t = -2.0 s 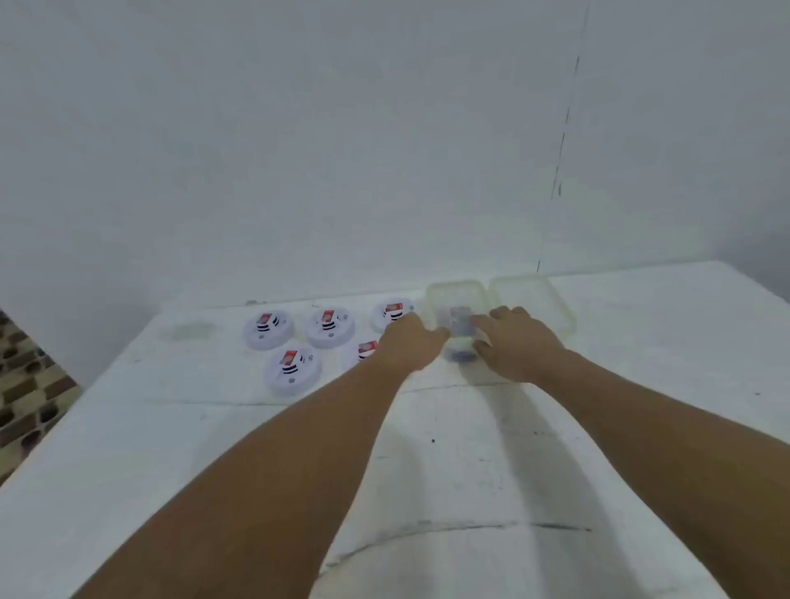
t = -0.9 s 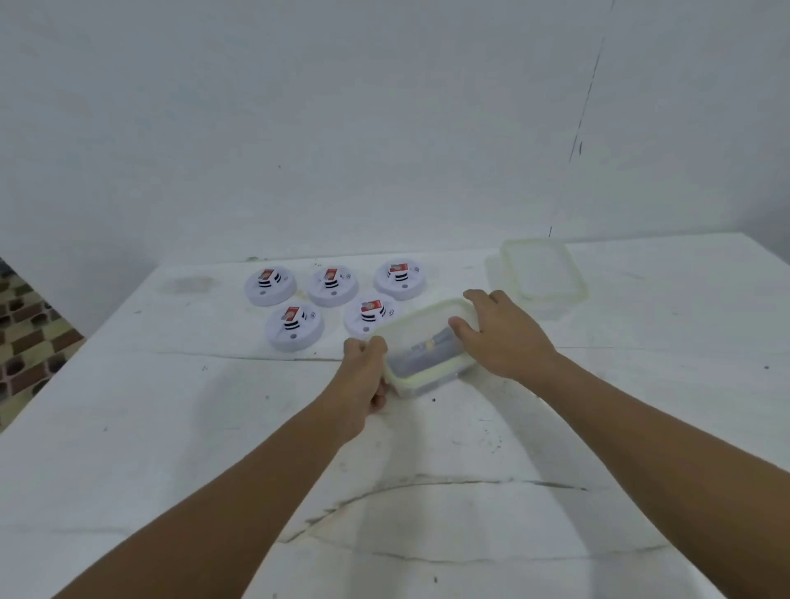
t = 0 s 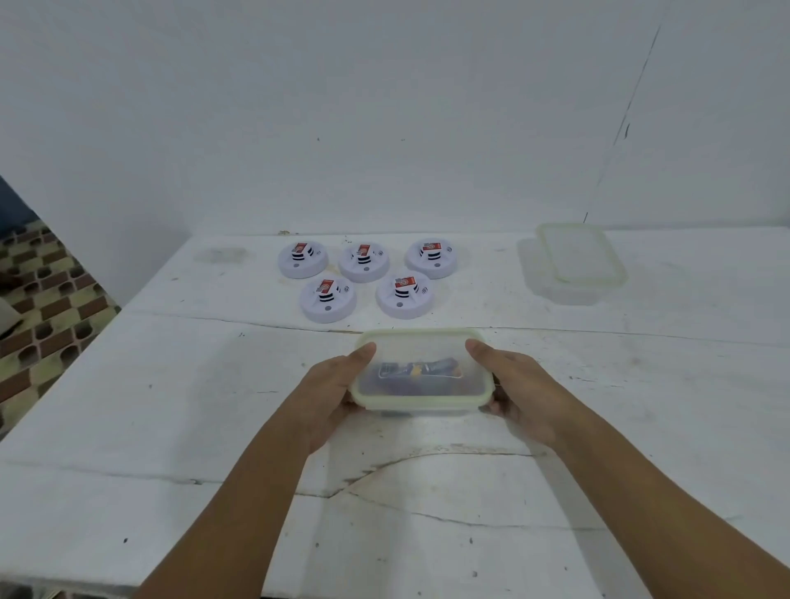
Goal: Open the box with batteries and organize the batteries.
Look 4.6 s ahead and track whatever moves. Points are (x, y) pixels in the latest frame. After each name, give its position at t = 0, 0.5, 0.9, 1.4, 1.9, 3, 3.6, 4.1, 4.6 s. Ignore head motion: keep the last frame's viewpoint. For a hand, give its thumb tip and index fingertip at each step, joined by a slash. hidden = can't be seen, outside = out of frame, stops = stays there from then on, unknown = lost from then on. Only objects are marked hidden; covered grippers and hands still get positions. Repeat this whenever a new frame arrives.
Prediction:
clear plastic box of batteries: (422, 382) (423, 381) (422, 381) (427, 397) (421, 389) (418, 391) (417, 389) (405, 386) (352, 371)
small green-rimmed lid with label: (422, 369) (423, 368) (421, 368) (426, 386) (420, 376) (418, 377) (421, 368) (493, 283) (452, 380)
left hand: (373, 345)/(383, 360) (372, 344)/(381, 358) (371, 334)/(356, 363) (382, 364)/(381, 387) (385, 344)/(395, 374) (387, 348)/(397, 367) (357, 367)/(373, 376) (373, 369)/(363, 377) (309, 363)/(303, 370)
right hand: (466, 341)/(459, 367) (465, 341)/(454, 366) (464, 340)/(477, 353) (450, 334)/(469, 368) (436, 350)/(433, 379) (436, 350)/(463, 374) (454, 339)/(485, 362) (487, 310)/(509, 312) (415, 365)/(423, 386)

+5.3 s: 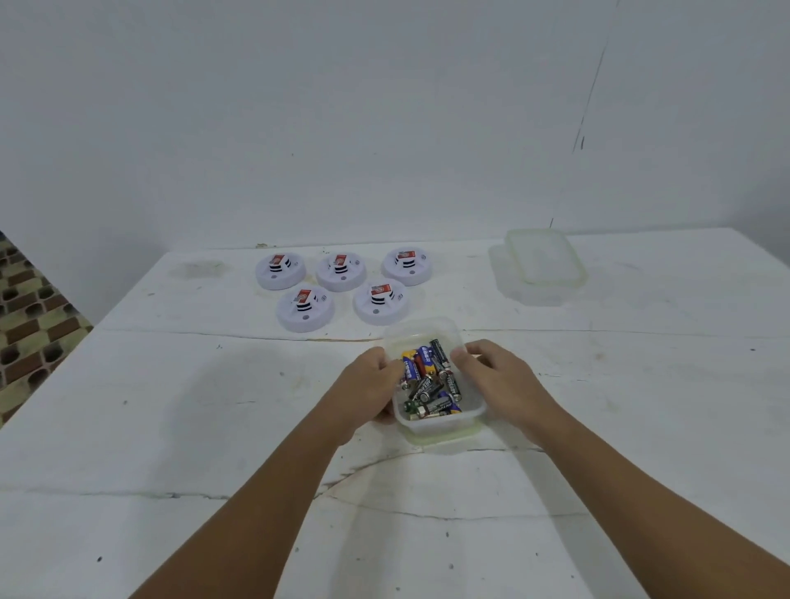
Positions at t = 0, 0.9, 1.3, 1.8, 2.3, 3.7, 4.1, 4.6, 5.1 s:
clear plastic box of batteries: (431, 380) (458, 358) (457, 357) (464, 327) (468, 291) (475, 268) stops
small green-rimmed lid with label: (442, 432) (463, 405) (464, 406) (469, 369) (472, 327) (479, 301) stops
empty clear plastic box: (543, 269) (543, 269) (543, 269) (543, 269) (543, 269) (543, 269) (554, 272) (564, 300) (531, 340)
large green-rimmed clear lid: (546, 257) (546, 257) (546, 257) (546, 257) (546, 257) (546, 257) (556, 260) (569, 288) (532, 327)
left hand: (397, 365)/(393, 379) (444, 356)/(424, 349) (436, 411)/(425, 388) (444, 373)/(433, 362) (453, 327)/(445, 319) (537, 321)/(510, 335) (550, 290)/(539, 312) (550, 308)/(546, 329) (488, 321)/(482, 334)
right hand: (458, 342)/(453, 356) (502, 340)/(497, 368) (498, 348)/(481, 370) (485, 381)/(464, 334) (500, 317)/(503, 335) (552, 298)/(559, 284) (571, 309)/(553, 257) (562, 344)/(570, 301) (574, 308)/(593, 292)

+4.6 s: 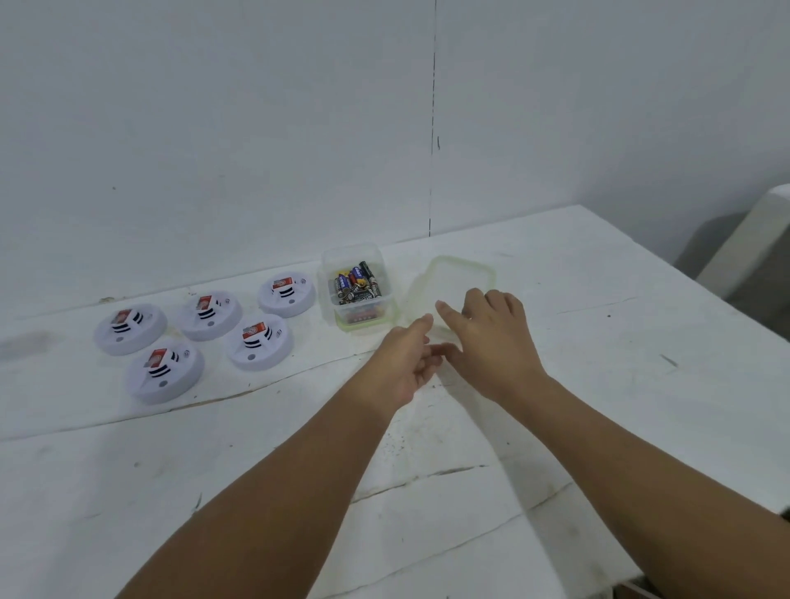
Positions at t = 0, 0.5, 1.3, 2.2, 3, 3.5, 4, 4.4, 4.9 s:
empty clear plastic box: (447, 303) (420, 352) (309, 430) (304, 434) (305, 432) (305, 428) (304, 428) (314, 426) (317, 441)
large green-rimmed clear lid: (448, 290) (418, 338) (308, 415) (303, 419) (303, 417) (304, 414) (302, 413) (311, 411) (315, 425)
left hand: (430, 317)/(431, 338) (369, 345)/(364, 362) (243, 400)/(255, 415) (245, 399)/(253, 419) (250, 397)/(260, 414) (250, 399)/(259, 412) (199, 387)/(184, 430) (255, 432)/(252, 461) (271, 421)/(278, 435)
right hand: (449, 349)/(449, 305) (450, 313)/(467, 292) (342, 377)/(349, 394) (330, 382)/(355, 395) (330, 382)/(344, 402) (331, 380)/(342, 398) (325, 380)/(360, 380) (326, 348)/(355, 376) (323, 395)/(342, 420)

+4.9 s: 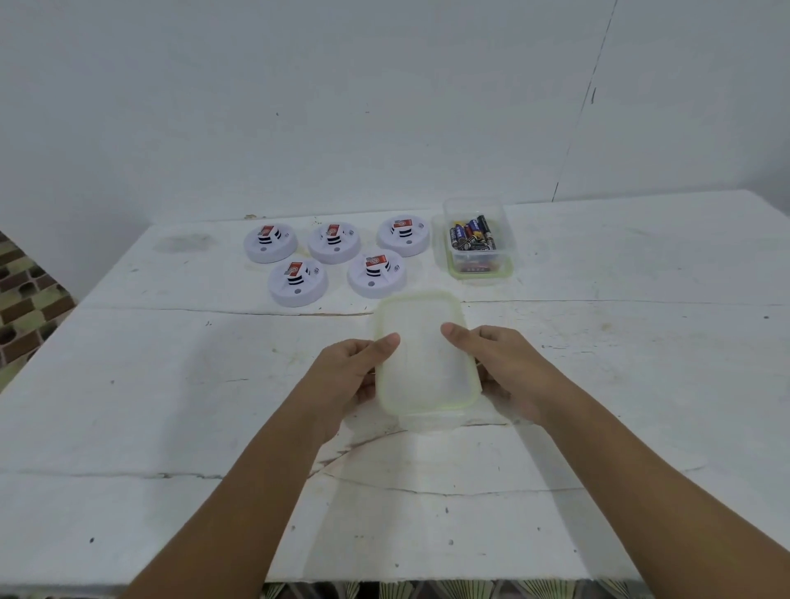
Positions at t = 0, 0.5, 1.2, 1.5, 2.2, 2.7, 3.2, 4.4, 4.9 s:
empty clear plastic box: (426, 367) (422, 367) (423, 366) (426, 365) (368, 327) (438, 334) (465, 353) (556, 324) (585, 266)
large green-rimmed clear lid: (426, 353) (423, 354) (423, 352) (433, 333) (455, 336) (464, 386) (469, 375) (550, 346) (578, 285)
left hand: (396, 336)/(393, 353) (394, 338)/(393, 350) (375, 333)/(373, 356) (371, 350)/(383, 337) (334, 326)/(321, 333) (397, 336)/(384, 337) (446, 327)/(406, 355) (497, 330)/(508, 322) (532, 281)/(535, 270)
right hand: (445, 325)/(453, 354) (439, 327)/(441, 352) (450, 338)/(477, 357) (460, 303)/(492, 326) (441, 343)/(456, 344) (482, 332)/(483, 336) (506, 346)/(495, 340) (606, 347)/(591, 332) (625, 301)/(613, 304)

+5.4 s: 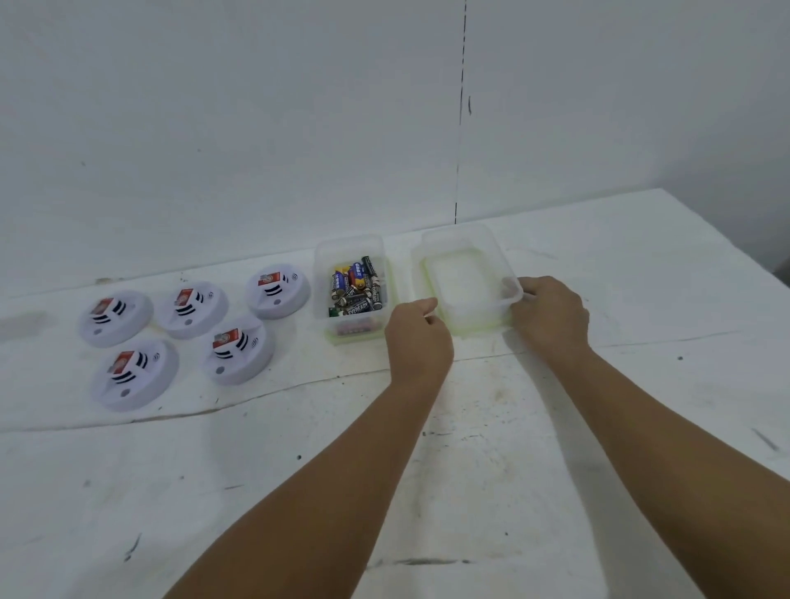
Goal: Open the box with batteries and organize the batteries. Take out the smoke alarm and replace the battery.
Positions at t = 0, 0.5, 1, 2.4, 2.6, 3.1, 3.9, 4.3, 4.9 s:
round white smoke alarm: (236, 350) (236, 350) (236, 350) (242, 423) (242, 419) (248, 422) (249, 412) stops
white smoke alarm back plate: hidden hidden hidden (227, 431) (227, 424) (229, 432) (303, 423) hidden hidden
left hand: (426, 319)/(430, 299) (419, 321)/(432, 299) (362, 373)/(363, 380) (194, 383)/(254, 383) (196, 378)/(261, 384) (206, 381)/(266, 391) (194, 386)/(250, 383) (203, 386)/(258, 395) (204, 386)/(258, 396)
right hand: (517, 295)/(506, 308) (519, 296)/(517, 282) (420, 363)/(429, 371) (202, 462)/(230, 394) (194, 458)/(226, 391) (211, 463)/(235, 398) (281, 416)/(292, 385) (230, 446)/(247, 407) (236, 451)/(257, 409)

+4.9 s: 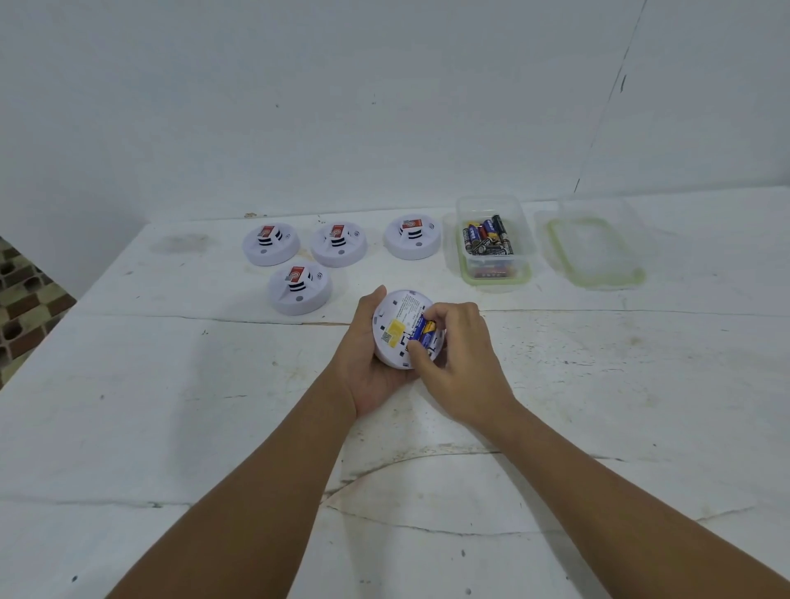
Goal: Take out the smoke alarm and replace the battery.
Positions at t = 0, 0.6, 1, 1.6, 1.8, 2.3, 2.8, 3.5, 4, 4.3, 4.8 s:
round white smoke alarm: (407, 330) (406, 326) (408, 327) (409, 327) (409, 328) (410, 326) (410, 328) (410, 327) (412, 329) (414, 331) (425, 329)
blue and yellow battery: (418, 329) (418, 323) (421, 335) (420, 328) (420, 331) (419, 335) (420, 335) (475, 322) (453, 335) (454, 328) (492, 328)
blue and yellow battery: (428, 333) (429, 340) (429, 344) (432, 342) (430, 343) (430, 343) (429, 341) (427, 337) (431, 335) (435, 339) (477, 320)
left hand: (385, 293)/(426, 310) (381, 292)/(423, 308) (385, 290)/(427, 307) (385, 289)/(428, 307) (386, 289)/(430, 309) (385, 289)/(427, 305) (385, 288)/(430, 306) (387, 288)/(423, 300) (389, 290)/(429, 309) (391, 291)/(432, 310) (410, 281)/(434, 299)
right hand: (415, 347)/(426, 319) (418, 342)/(421, 327) (422, 339)/(428, 337) (421, 344)/(420, 330) (421, 348)/(424, 339) (421, 344)/(420, 329) (428, 349)/(415, 330) (453, 325)/(457, 319) (422, 341)/(441, 326) (423, 344)/(445, 327) (466, 314)/(485, 310)

